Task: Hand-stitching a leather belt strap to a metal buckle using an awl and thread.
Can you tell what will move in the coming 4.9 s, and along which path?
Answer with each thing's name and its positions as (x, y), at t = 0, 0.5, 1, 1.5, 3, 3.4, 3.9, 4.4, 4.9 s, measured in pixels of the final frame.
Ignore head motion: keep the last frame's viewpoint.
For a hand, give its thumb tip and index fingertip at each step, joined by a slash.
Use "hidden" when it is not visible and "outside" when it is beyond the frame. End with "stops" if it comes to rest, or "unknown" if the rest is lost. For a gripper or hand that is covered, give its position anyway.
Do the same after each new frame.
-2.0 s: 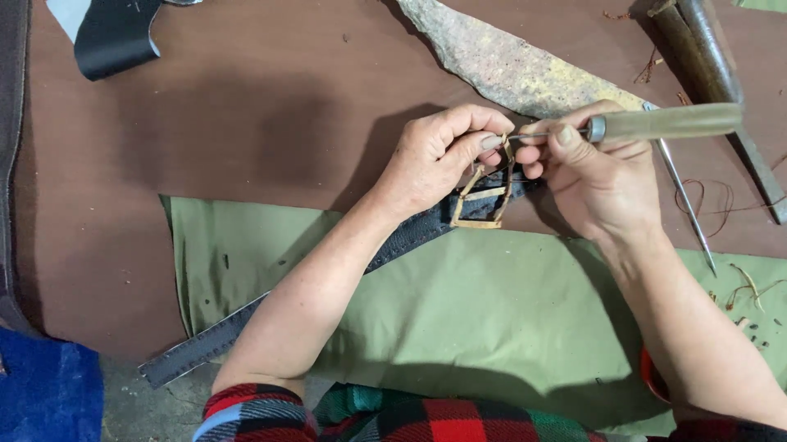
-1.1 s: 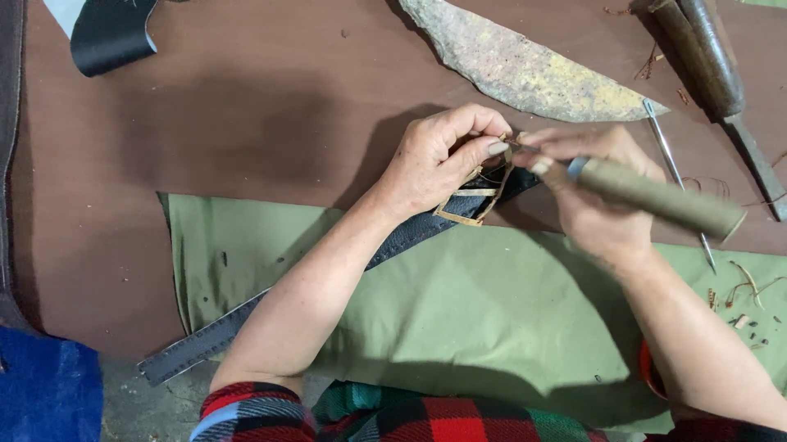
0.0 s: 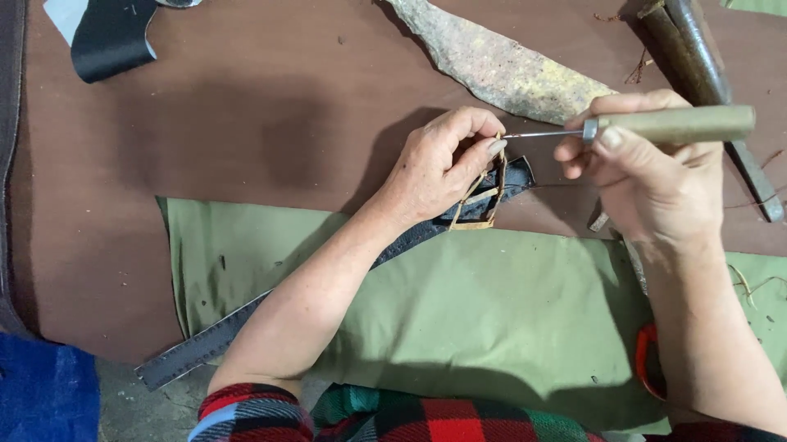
wooden-handled awl: (631, 128) (615, 154) (612, 117) (604, 121) (596, 165) (594, 162) (588, 165) (594, 127) (591, 117)
tan buckle frame: (480, 190) (476, 188) (473, 189) (467, 191) (463, 181) (463, 180) (463, 180) (469, 181) (473, 183)
left hand: (495, 141)/(492, 141) (483, 139)/(486, 144) (473, 124)/(490, 121) (478, 133)/(491, 133) (476, 133)/(488, 128) (474, 136)/(488, 127) (470, 136)/(488, 128) (477, 138)/(487, 136) (471, 128)/(481, 119)
right hand: (601, 138)/(596, 111) (577, 181)/(588, 152) (600, 127)/(594, 98) (598, 130)/(594, 101) (612, 203)/(597, 155) (584, 198)/(594, 141) (577, 211)/(596, 181) (625, 97)/(589, 121) (624, 92)/(622, 125)

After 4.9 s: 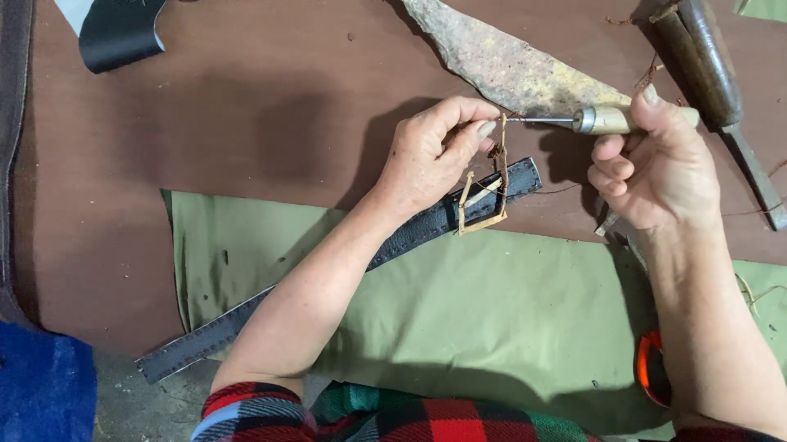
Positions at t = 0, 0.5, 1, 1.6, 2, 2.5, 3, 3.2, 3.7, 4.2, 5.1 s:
wooden-handled awl: (605, 120) (604, 121) (602, 141) (603, 144) (601, 150) (601, 147) (608, 140) (609, 151) (623, 146) (622, 139) (619, 150)
left hand: (484, 127)/(495, 119) (495, 137)/(502, 118) (479, 117)/(494, 114) (480, 119)/(495, 111) (480, 119)/(493, 114) (480, 117)/(492, 114) (480, 117)/(490, 119) (480, 121)/(495, 118) (491, 130)/(504, 125) (495, 131)/(510, 113) (496, 131)/(511, 123)
right hand: (640, 95)/(637, 129) (629, 112)/(614, 125) (609, 159)/(611, 126) (609, 162)/(626, 131) (629, 152)/(631, 149) (640, 144)/(634, 160) (631, 180)/(663, 127) (605, 180)/(600, 132) (633, 139)/(632, 136) (630, 137)/(632, 125) (633, 142)/(634, 139)

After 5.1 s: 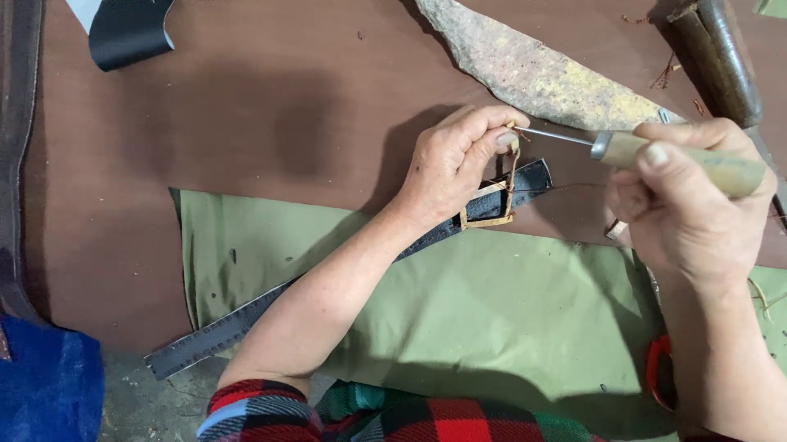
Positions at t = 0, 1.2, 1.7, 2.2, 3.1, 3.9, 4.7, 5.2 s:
wooden-handled awl: (633, 152) (637, 156) (624, 169) (642, 153) (628, 156) (631, 160) (555, 212) (593, 188)
left hand: (507, 132)/(522, 123) (504, 132)/(523, 127) (501, 125)/(518, 124) (505, 135)/(523, 127) (501, 130)/(517, 122) (504, 136)/(518, 126) (490, 128)/(509, 107) (494, 127)/(511, 110)
right hand: (648, 144)/(649, 141) (675, 141)/(672, 152) (596, 196)/(615, 140) (660, 147)/(658, 157) (677, 150)/(643, 155) (613, 158)/(603, 150) (525, 219)/(542, 196) (573, 190)/(592, 165)

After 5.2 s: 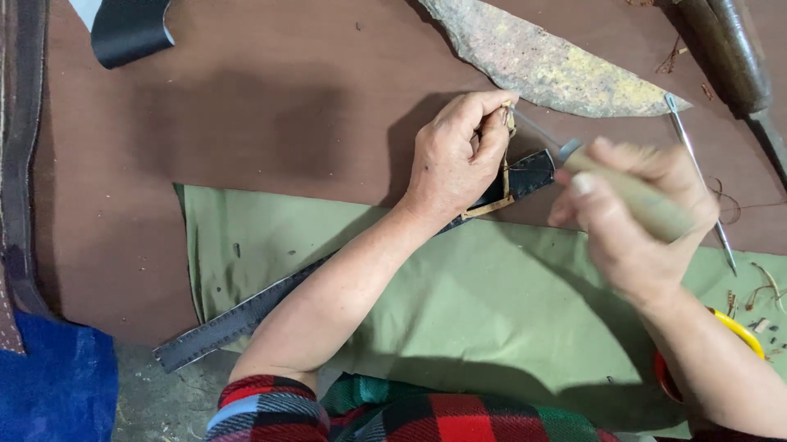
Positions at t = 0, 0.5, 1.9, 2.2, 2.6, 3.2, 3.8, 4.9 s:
wooden-handled awl: (596, 174) (599, 174) (589, 177) (575, 187) (592, 177) (606, 143) (564, 184) (553, 189)
right hand: (576, 178)/(595, 151) (574, 197)/(599, 176) (556, 169)/(586, 153) (540, 187)/(563, 169) (560, 184)/(574, 171) (576, 130)/(556, 133) (551, 205)/(552, 144) (551, 199)/(536, 163)

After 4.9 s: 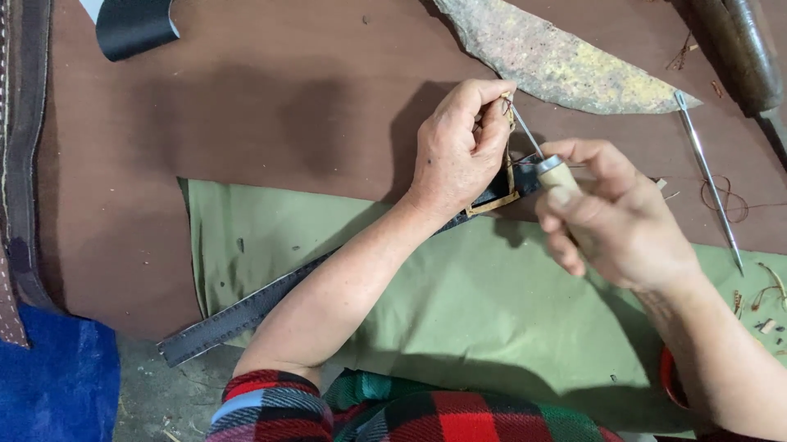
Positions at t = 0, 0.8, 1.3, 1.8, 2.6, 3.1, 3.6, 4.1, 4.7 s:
wooden-handled awl: (559, 184) (580, 166) (567, 179) (582, 189) (571, 187) (578, 201) stops
tan buckle frame: (499, 163) (501, 161) (493, 164) (495, 179) (487, 182) (490, 178) (492, 181) (489, 178) (488, 175)
left hand: (497, 106)/(509, 89) (496, 103)/(507, 86) (489, 103)/(501, 82) (501, 118)/(524, 104) (511, 111)/(524, 106) (509, 108)/(526, 105) (512, 116)/(536, 105) (504, 120)/(529, 108) (508, 120)/(527, 107)
right hand: (558, 194)/(542, 158) (566, 186)/(552, 140) (575, 171)/(550, 144) (604, 188)/(559, 161) (567, 205)/(565, 171) (578, 218)/(573, 171) stops

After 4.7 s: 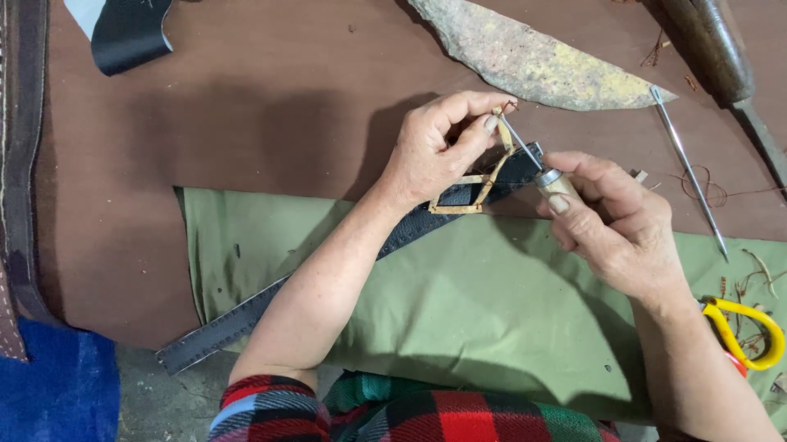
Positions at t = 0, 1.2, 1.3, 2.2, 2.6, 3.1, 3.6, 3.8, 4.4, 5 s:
wooden-handled awl: (557, 190) (559, 186) (558, 186) (569, 184) (562, 173) (574, 171) (590, 166) (580, 165) (584, 168) (570, 174)
tan buckle frame: (473, 172) (478, 169) (478, 169) (479, 163) stops
left hand: (489, 119)/(508, 105) (489, 117)/(508, 105) (489, 115)/(508, 102) (479, 110)/(499, 95) (485, 109)/(502, 94) (483, 108)/(500, 93) (484, 110)/(502, 98) (482, 109)/(501, 97) (480, 107)/(494, 94) (479, 112)/(500, 96)
right hand: (558, 205)/(551, 162) (562, 201)/(551, 160) (562, 202)/(553, 159) (568, 206)/(568, 163) (558, 193)/(568, 152) (573, 181)/(581, 156) (608, 176)/(607, 154) (586, 180)/(595, 153) (582, 184)/(598, 154) (587, 180)/(570, 164)

